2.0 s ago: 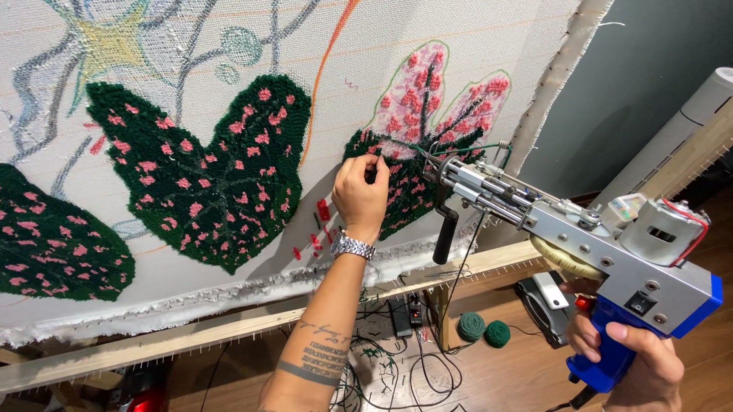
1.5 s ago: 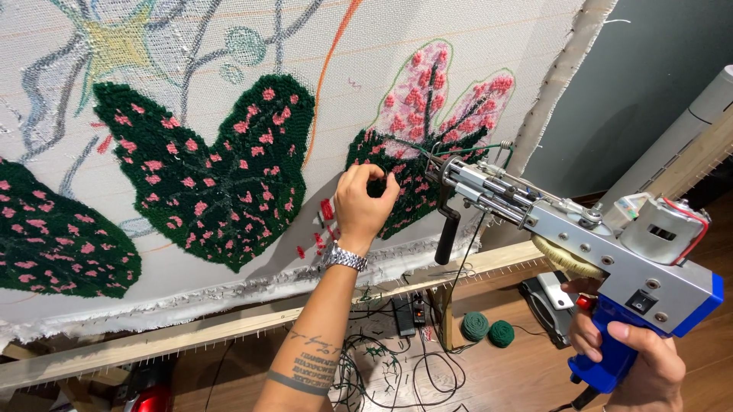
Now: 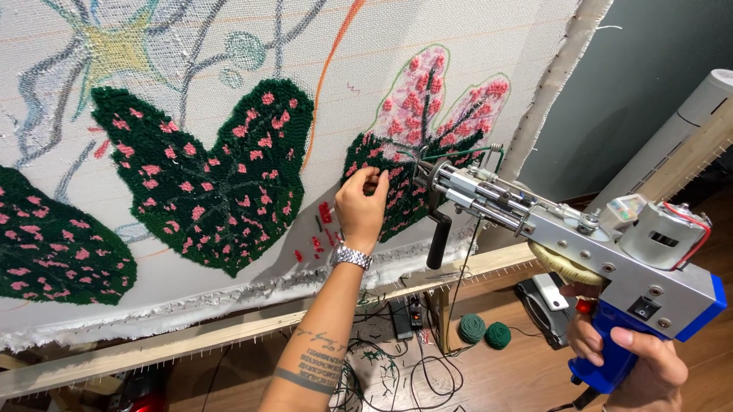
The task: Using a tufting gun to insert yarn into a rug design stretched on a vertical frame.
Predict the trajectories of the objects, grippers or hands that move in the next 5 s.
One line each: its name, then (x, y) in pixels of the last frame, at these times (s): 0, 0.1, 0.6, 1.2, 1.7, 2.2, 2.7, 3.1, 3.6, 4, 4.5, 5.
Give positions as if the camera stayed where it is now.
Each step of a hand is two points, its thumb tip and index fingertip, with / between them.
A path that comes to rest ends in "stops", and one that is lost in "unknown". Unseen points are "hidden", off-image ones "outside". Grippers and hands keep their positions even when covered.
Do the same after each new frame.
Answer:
silver and blue tufting gun: (591, 255) (591, 254) (587, 254) (546, 248) (554, 255) (560, 261) (566, 258) (557, 258) (539, 254) (545, 258) (551, 259) (553, 262)
dark green yarn strand: (470, 252) (470, 252) (468, 252) (438, 265) (434, 273) (467, 262) (468, 260) (465, 273) (437, 275) (437, 278) (435, 282) (431, 283)
left hand: (383, 173)/(375, 171) (383, 172)/(376, 169) (402, 212)/(402, 207) (444, 229)/(448, 235) (450, 232)/(433, 228) (406, 189)/(397, 177) (388, 187)/(392, 182) (462, 243)/(453, 212) (447, 247)/(450, 251) (444, 249)/(449, 253) (441, 261)/(454, 258) (433, 267)/(444, 269)
right hand: (623, 326)/(602, 275) (617, 327)/(599, 275) (620, 328)/(603, 275) (562, 313)/(547, 287) (571, 318)/(541, 283) (575, 325)/(556, 286) (582, 323)/(561, 283) (590, 326)/(565, 295) (578, 320)/(540, 290) (581, 323)/(541, 295) (590, 323)/(555, 278) (593, 325)/(557, 281)

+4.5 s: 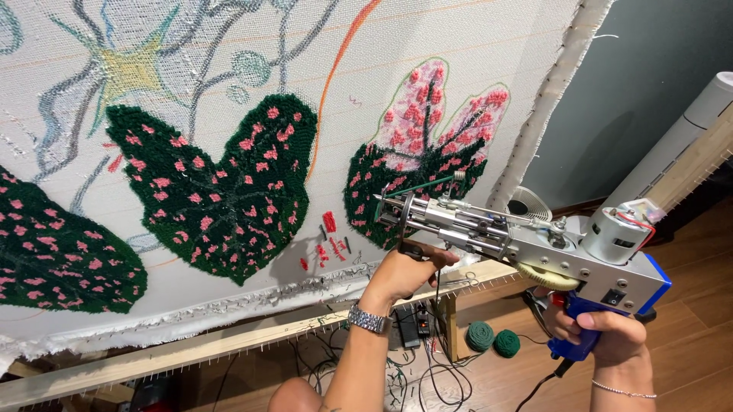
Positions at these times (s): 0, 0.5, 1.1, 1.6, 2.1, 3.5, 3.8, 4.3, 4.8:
silver and blue tufting gun: (550, 256) (552, 259) (552, 244) (514, 229) (399, 144) (362, 193) (351, 223) (353, 262) (296, 294)
dark green yarn strand: (438, 280) (434, 281) (442, 280) (420, 271) (420, 250) hidden (540, 103) (475, 103) (480, 114)
wire yarn threader with pink and white tassel: hidden hidden hidden hidden hidden hidden hidden (427, 243) (429, 267)
left hand: (442, 260)/(455, 257) (435, 266)/(446, 268) (446, 258)/(452, 251) (407, 235)/(417, 245) (302, 195)/(315, 193) (301, 216)/(304, 226) (321, 225)/(326, 220) (359, 219)/(393, 193) (388, 215)/(401, 213)
right hand: (589, 318)/(555, 276) (592, 319)/(558, 278) (609, 314)/(584, 277) (560, 276)/(491, 267) (516, 312)/(536, 324) unknown

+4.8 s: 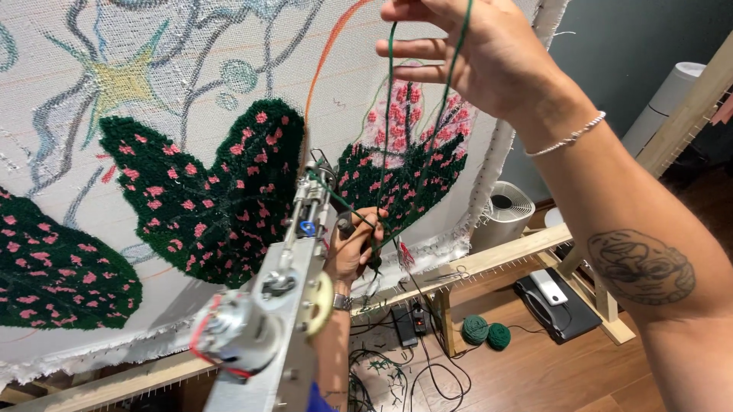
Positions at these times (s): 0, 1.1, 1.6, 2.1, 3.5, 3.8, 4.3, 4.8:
silver and blue tufting gun: (286, 298) (213, 293) (232, 307) (231, 313) (247, 319) (246, 317) (256, 316) (264, 316)
dark green yarn strand: (441, 114) (361, 220) (362, 223) (367, 229) (389, 215) (385, 219) (383, 222) (383, 225)
wire yarn threader with pink and white tassel: (404, 252) (383, 244) (398, 248) (409, 258) (393, 238) (391, 222) (380, 264) (386, 268)
left hand: (370, 217)/(382, 214) (350, 200)/(360, 196) (359, 201)/(366, 196) (361, 200)/(367, 197) (361, 198)/(367, 197) (363, 195)/(370, 195) (372, 196)/(376, 197) (377, 199)/(381, 200)
right hand: outside/(400, 5) (364, 204)/(362, 196) (370, 203)/(368, 201) (375, 207)/(376, 208) (433, 153)/(430, 161) (420, 176)/(418, 183) (402, 211)/(402, 214) (389, 232)/(397, 225)

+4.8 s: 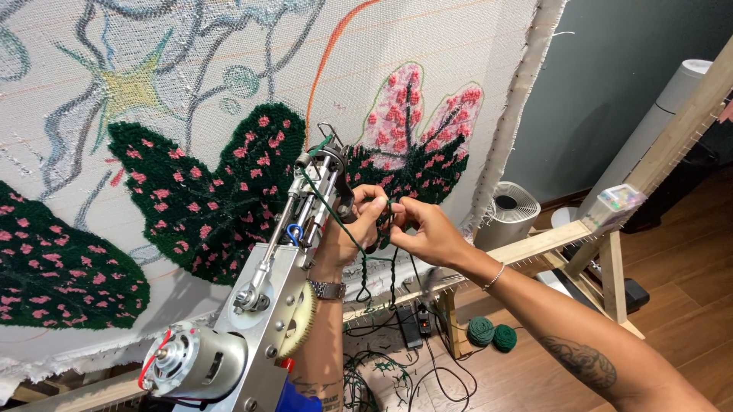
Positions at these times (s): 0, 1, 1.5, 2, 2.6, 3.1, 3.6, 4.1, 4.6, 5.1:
silver and blue tufting gun: (268, 318) (270, 316) (275, 320) (258, 332) (275, 329) (294, 332) (294, 347) (231, 361) (265, 349) (312, 302)
dark green yarn strand: (386, 227) (391, 237) (388, 242) (364, 262) (364, 269) (361, 273) (353, 280) (288, 304) (290, 287) (303, 281)
wire yarn threader with pink and white tassel: (390, 269) (402, 276) (376, 274) (418, 225) (384, 259) (375, 275) (392, 253) (365, 251) (329, 249) (328, 261)
left hand: (380, 200)/(384, 201) (378, 199)/(384, 200) (380, 201)/(383, 202) (372, 207)/(381, 214) (382, 211)/(393, 214) (387, 217)/(391, 225) (369, 226)/(377, 233) (312, 234)/(322, 239) (315, 238)/(323, 242) (270, 237)/(288, 237)
right hand: (393, 233)/(401, 226) (402, 230)/(399, 215) (404, 230)/(394, 226) (448, 181)/(436, 186) (418, 173)/(403, 175) (400, 175)/(384, 180) (407, 153)/(391, 153) (360, 190)/(359, 187) (319, 206)/(318, 202) (355, 261)/(351, 248)

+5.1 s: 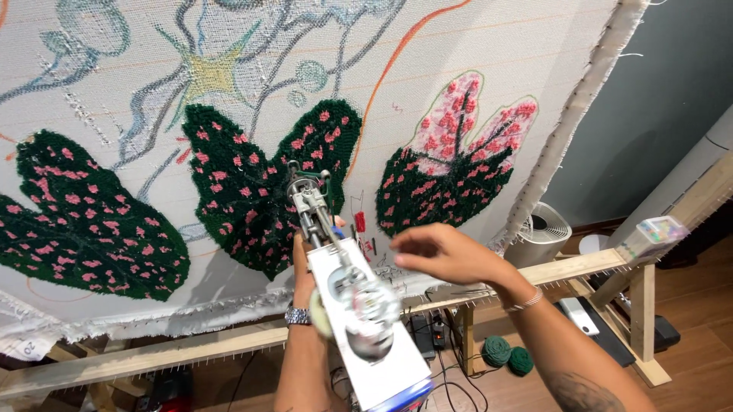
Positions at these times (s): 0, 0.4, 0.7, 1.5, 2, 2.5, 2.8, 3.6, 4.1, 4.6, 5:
silver and blue tufting gun: (347, 292) (417, 239) (438, 214) (538, 223) (545, 227) (550, 230) (551, 230) (546, 225) (561, 221) (561, 221) (593, 231)
dark green yarn strand: (339, 270) (351, 267) (360, 268) (416, 314) (421, 315) (429, 318) (427, 319) (424, 317) (428, 310) (437, 306) (456, 289)
left hand: (314, 222)/(331, 225) (328, 216)/(325, 217) (345, 219)/(349, 222) (432, 252)/(431, 225) (435, 259)/(437, 234) (438, 263)/(443, 242) (437, 264)/(443, 241) (447, 257)/(441, 242) (455, 244)/(451, 243) (456, 244)/(452, 247) (491, 235)/(476, 230)
right hand: (401, 256)/(396, 244) (494, 327)/(464, 291) (483, 301)/(467, 270) (558, 260)/(551, 251) (566, 262)/(555, 252) (569, 264)/(555, 256) (571, 264)/(557, 255) (570, 258)/(555, 252) (584, 257)/(564, 253) (596, 258)/(572, 249) (622, 275)/(583, 268)

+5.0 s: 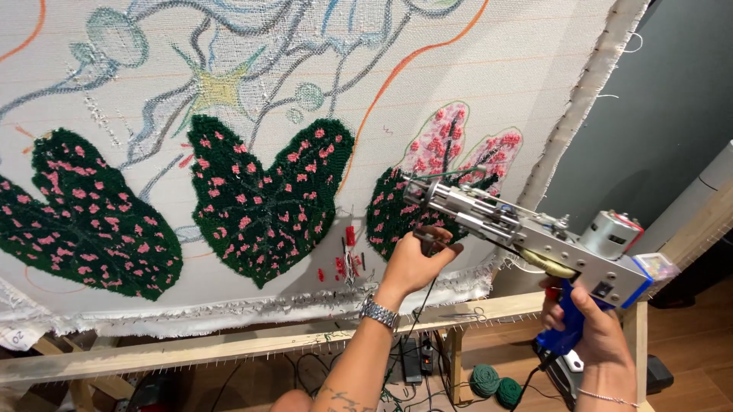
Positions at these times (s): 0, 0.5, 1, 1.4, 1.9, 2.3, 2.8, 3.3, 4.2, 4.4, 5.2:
silver and blue tufting gun: (552, 250) (540, 253) (526, 255) (527, 256) (519, 249) (508, 244) (499, 242) (505, 239) (533, 245) (539, 246) (542, 254)
dark green yarn strand: (425, 300) (432, 295) (424, 303) (423, 304) (422, 298) (418, 290) (425, 279) (430, 273) (446, 274) (441, 275) (439, 289)
left hand: (458, 249)/(446, 244) (464, 243)/(451, 249) (455, 250)/(442, 258) (454, 251)/(441, 257) (451, 245)/(439, 254) (448, 239)/(438, 248) (443, 236)/(431, 232) (448, 231)/(436, 224) (459, 240)/(457, 230) (459, 241)/(464, 236) (460, 254)/(462, 254)
right hand: (579, 293)/(547, 287) (556, 298)/(557, 293) (542, 297)/(544, 295) (542, 297)/(545, 296) (538, 290)/(540, 288) (524, 283)/(526, 283) (510, 283)/(512, 285) (516, 279)/(515, 280) (552, 291)/(558, 286) (561, 293)/(567, 289) (557, 298)/(554, 290)

